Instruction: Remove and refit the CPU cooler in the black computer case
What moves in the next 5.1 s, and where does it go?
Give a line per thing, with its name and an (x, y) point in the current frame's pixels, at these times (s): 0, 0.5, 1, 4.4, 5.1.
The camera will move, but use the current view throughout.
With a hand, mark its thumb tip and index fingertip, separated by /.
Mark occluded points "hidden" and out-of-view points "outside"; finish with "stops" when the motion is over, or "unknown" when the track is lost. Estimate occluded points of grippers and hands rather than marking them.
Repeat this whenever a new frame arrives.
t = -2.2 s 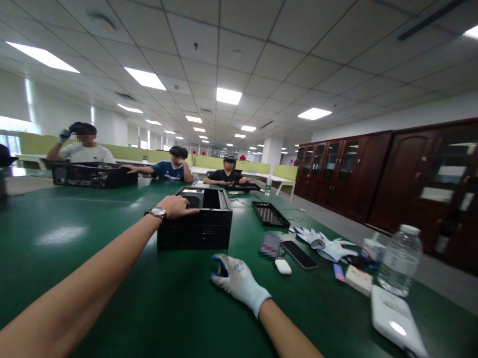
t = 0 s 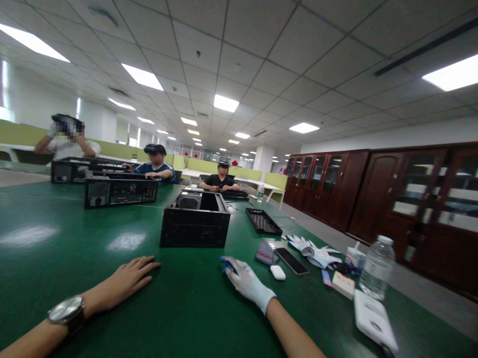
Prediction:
right hand: (229, 275)/(220, 269) (226, 273)/(220, 264) (224, 276)/(220, 267) (222, 285)/(217, 274) (222, 287)/(217, 274)

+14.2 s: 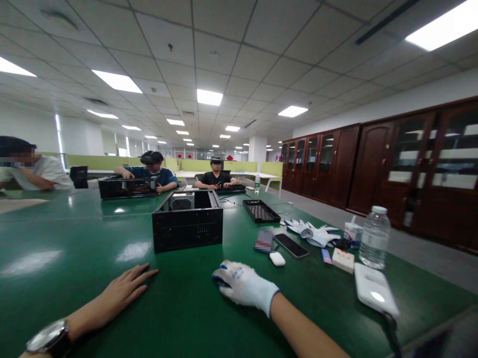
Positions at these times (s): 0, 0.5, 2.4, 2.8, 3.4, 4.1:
black computer case: (188, 222) (188, 222) hidden (161, 296) stops
CPU cooler with black fan: hidden hidden hidden (158, 308) (122, 308) outside
right hand: (219, 290)/(213, 275) (220, 283)/(215, 276) (235, 260)/(230, 255) (231, 260)/(228, 252) (234, 244)/(232, 245) (179, 246)/(179, 246)

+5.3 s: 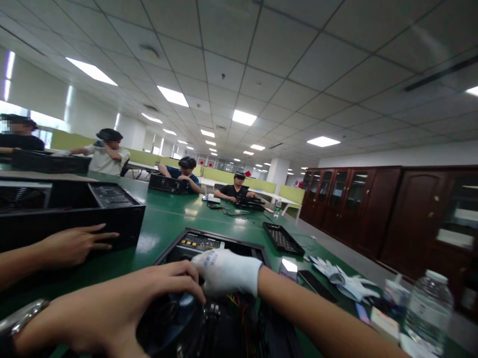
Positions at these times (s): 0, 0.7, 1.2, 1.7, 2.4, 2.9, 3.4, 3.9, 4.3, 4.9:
black computer case: (213, 303) (213, 303) (208, 304) (203, 304) (226, 230) stops
CPU cooler with black fan: (170, 323) (198, 303) (224, 303) (224, 303) hidden hidden hidden hidden hidden hidden
left hand: outside/(203, 304) (183, 313)/(227, 271) unknown
right hand: (196, 292)/(195, 282) (262, 293)/(259, 290) (257, 299)/(254, 293) (283, 266)/(282, 267) (263, 294)/(262, 293) (262, 293)/(260, 286) (212, 296)/(211, 286) (207, 314)/(203, 296) (206, 316)/(203, 293) (204, 316)/(202, 292)

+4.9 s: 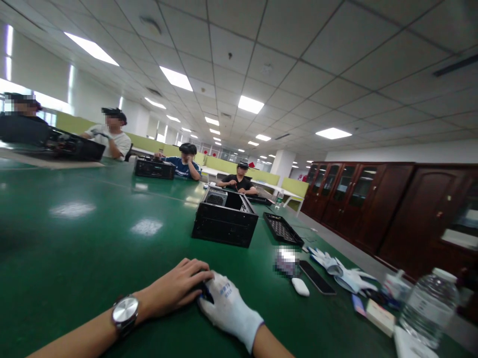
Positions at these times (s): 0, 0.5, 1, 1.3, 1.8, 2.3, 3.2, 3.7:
left hand: (197, 288)/(216, 277) (196, 290)/(216, 280) (197, 292)/(217, 278) (195, 293)/(216, 280) (196, 295)/(215, 282) (193, 295)/(214, 279) (239, 219)/(241, 212) (229, 216)/(226, 211)
right hand: (198, 298)/(197, 275) (195, 301)/(196, 279) (196, 304)/(196, 280) (196, 304)/(196, 280) (195, 304)/(195, 280) (194, 304)/(194, 282) (196, 299)/(194, 287) (201, 292)/(197, 286)

